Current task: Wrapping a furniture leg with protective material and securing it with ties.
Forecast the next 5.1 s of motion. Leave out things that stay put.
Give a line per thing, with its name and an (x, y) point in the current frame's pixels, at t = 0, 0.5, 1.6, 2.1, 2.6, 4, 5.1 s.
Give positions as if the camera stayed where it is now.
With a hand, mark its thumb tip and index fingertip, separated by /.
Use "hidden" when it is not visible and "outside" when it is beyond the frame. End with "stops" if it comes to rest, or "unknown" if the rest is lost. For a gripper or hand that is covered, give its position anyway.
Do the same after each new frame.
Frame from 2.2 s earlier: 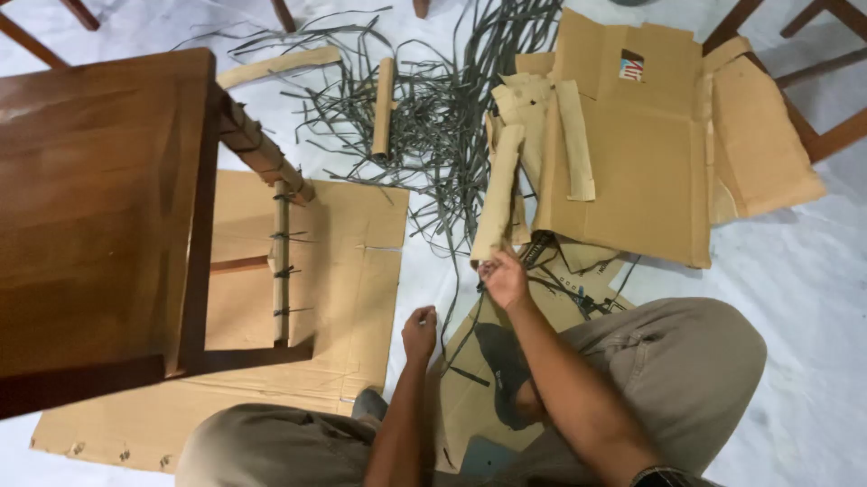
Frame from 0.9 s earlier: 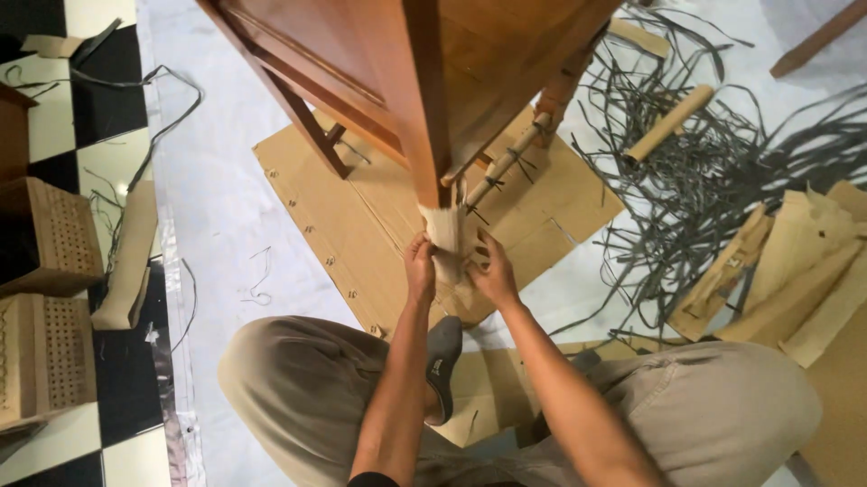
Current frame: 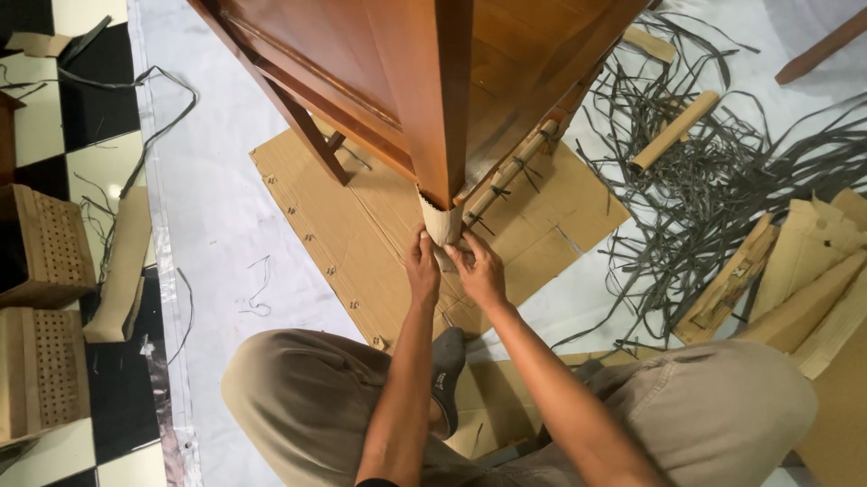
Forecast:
short black tie strip: hidden hidden hidden (625, 302) (566, 310) (546, 291) (483, 233)
left hand: (424, 236)/(428, 221) (453, 284)/(450, 282) (542, 328)/(540, 325) (547, 320)/(546, 319) (557, 323)/(557, 316) (540, 286)/(538, 296) (463, 237)/(408, 217)
right hand: (446, 251)/(461, 233) (458, 255)/(480, 230) (625, 316)/(632, 312) (595, 320)/(590, 320) (533, 366)/(529, 363) (563, 300)/(562, 306) (496, 237)/(495, 246)

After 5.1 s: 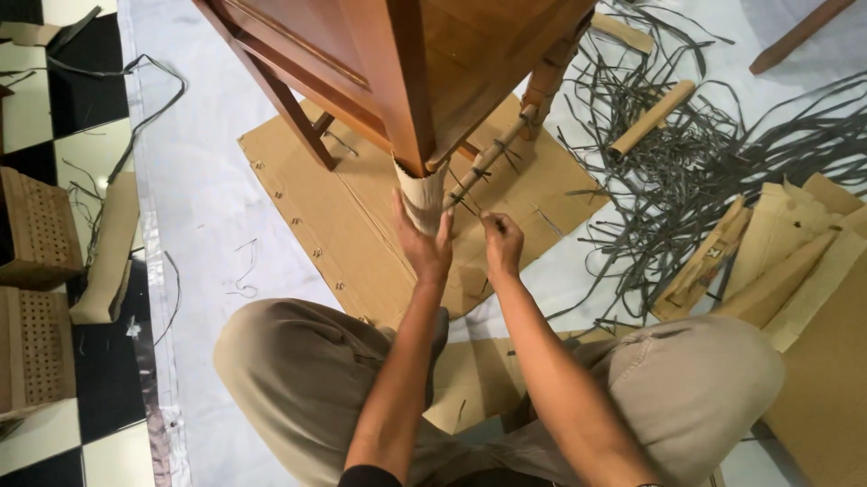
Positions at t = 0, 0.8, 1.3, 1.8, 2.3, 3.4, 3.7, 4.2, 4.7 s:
short black tie strip: (471, 210) (447, 180) (414, 177) (382, 175) (401, 210) (425, 207) stops
left hand: (451, 210)/(397, 191) (452, 202)/(416, 172) (399, 193)/(409, 158) (387, 178)/(391, 184) (411, 201)/(409, 198) (419, 208)/(416, 206) (421, 209)/(419, 210) (450, 229)/(443, 229) (432, 220)/(422, 212)
right hand: (483, 213)/(482, 221) (446, 189)/(443, 191) (396, 206)/(432, 202) (399, 208)/(433, 208) (415, 200)/(444, 202) (434, 219)/(431, 218) (439, 212)/(437, 209) (435, 212)/(437, 212) (431, 208)/(430, 211)

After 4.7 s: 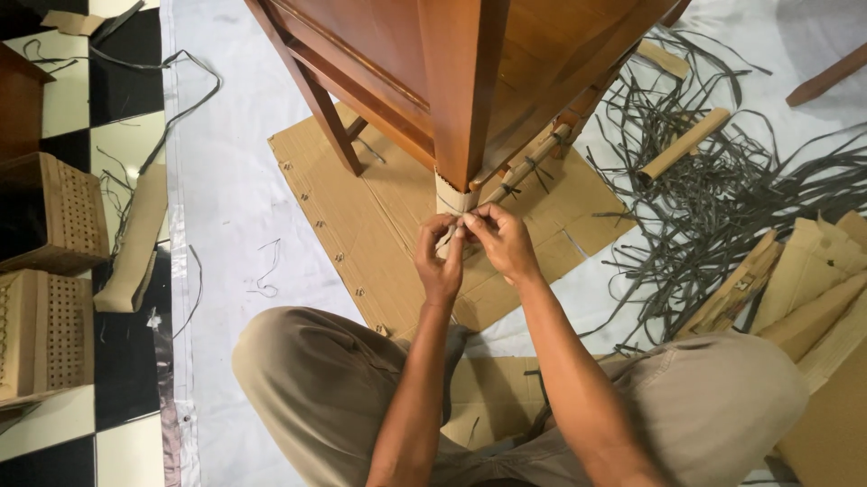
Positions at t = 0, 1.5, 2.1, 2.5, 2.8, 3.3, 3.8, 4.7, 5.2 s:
left hand: (461, 229)/(453, 220) (463, 224)/(463, 222) (454, 226)/(452, 236) (433, 209)/(451, 218) (453, 214)/(453, 223) (458, 214)/(458, 215) (457, 222)/(454, 212) (442, 216)/(441, 217) (461, 223)/(456, 226)
right hand: (461, 217)/(460, 219) (467, 244)/(469, 228) (465, 234)/(457, 223) (465, 224)/(465, 224) (467, 223)/(467, 224) (470, 219)/(476, 218) (467, 229)/(462, 221) (481, 211)/(480, 210) (489, 205)/(489, 207)

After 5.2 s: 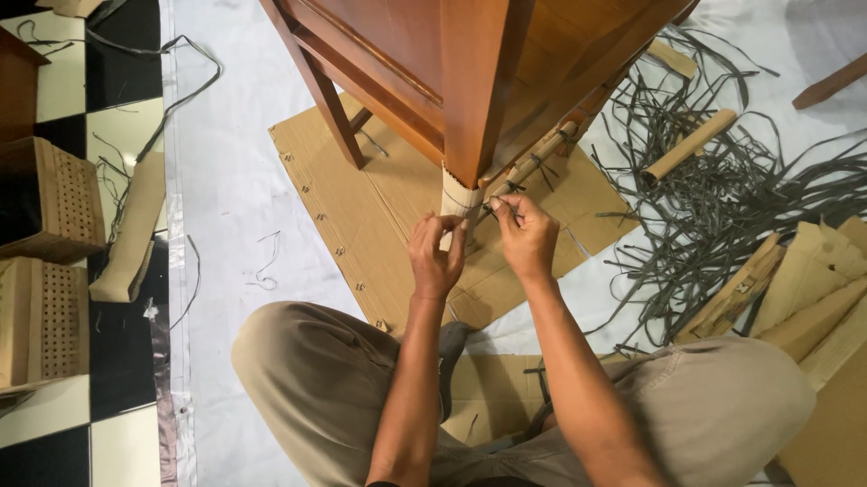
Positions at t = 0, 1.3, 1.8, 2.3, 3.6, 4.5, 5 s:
left hand: (467, 221)/(463, 224) (465, 221)/(463, 225) (457, 225)/(458, 210) (462, 214)/(463, 212) (465, 213)/(461, 208) (461, 215)/(459, 206) (453, 210)/(452, 203)
right hand: (496, 204)/(495, 205) (469, 215)/(461, 208) (471, 219)/(464, 213) (469, 214)/(471, 214) (475, 218)/(471, 211) (468, 223)/(463, 216) (485, 213)/(486, 201)

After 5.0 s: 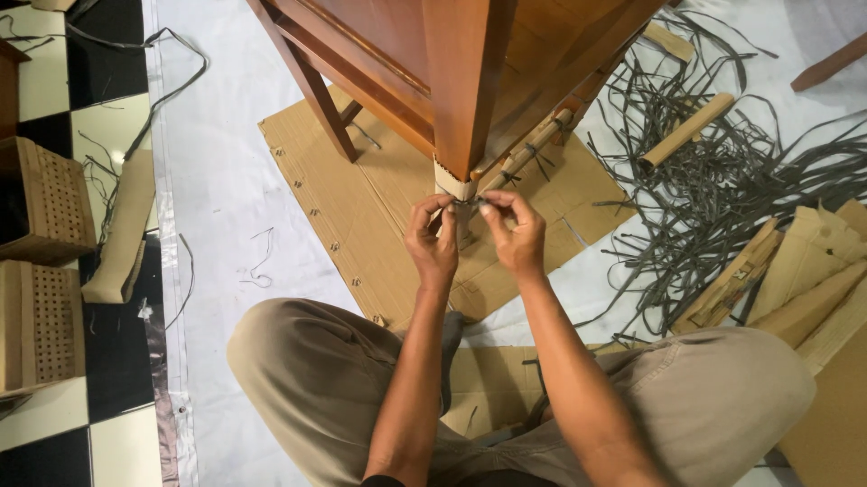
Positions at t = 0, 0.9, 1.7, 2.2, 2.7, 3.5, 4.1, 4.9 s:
left hand: (450, 205)/(449, 198) (458, 208)/(445, 198) (478, 229)/(459, 234) (552, 335)/(546, 330) (549, 318)/(545, 322) (547, 319)/(544, 322) (538, 301)/(538, 302) (537, 295)/(535, 294)
right hand: (483, 208)/(484, 196) (502, 201)/(505, 191) (534, 263)/(534, 260) (605, 279)/(618, 273) (661, 242)/(669, 231) (641, 248)/(640, 237) (583, 280)/(584, 260) (595, 264)/(604, 245)

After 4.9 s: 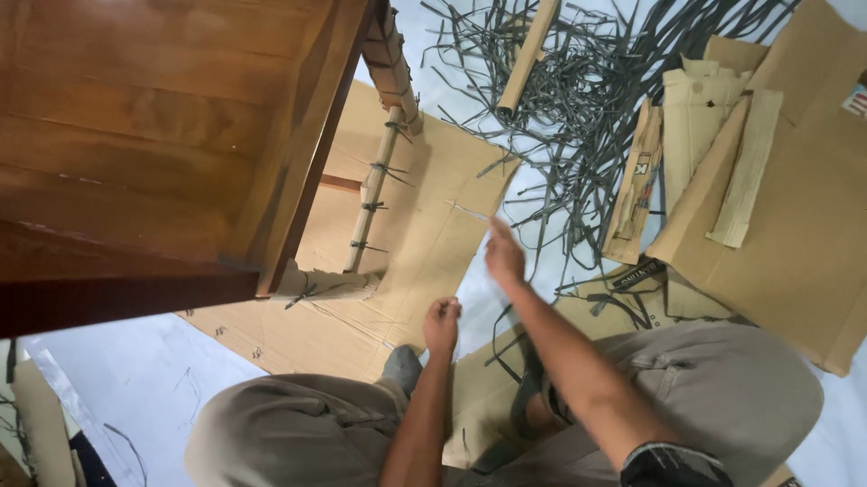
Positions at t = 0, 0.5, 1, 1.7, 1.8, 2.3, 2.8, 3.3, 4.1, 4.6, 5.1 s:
short black tie strip: (501, 216) (441, 317) (413, 279) (322, 256) (313, 266) (263, 312) (322, 324) (337, 321) (323, 341) (310, 354) (315, 342)
left hand: (455, 303)/(455, 301) (419, 286)/(430, 284) (430, 295)/(438, 299) (255, 310)/(230, 287) (263, 309)/(256, 286) (254, 333)/(256, 330) (294, 332)/(297, 330) (313, 325)/(315, 327) (315, 336)/(314, 344) (317, 345)/(318, 346) (331, 343)/(325, 336)
right hand: (492, 243)/(490, 221) (445, 321)/(452, 332) (412, 286)/(415, 282) (318, 283)/(304, 273) (323, 285)/(307, 281) (329, 280)/(322, 272) (338, 310)/(340, 307) (357, 308)/(357, 304) (332, 351)/(332, 348) (302, 353)/(308, 346) (314, 340)/(312, 330)

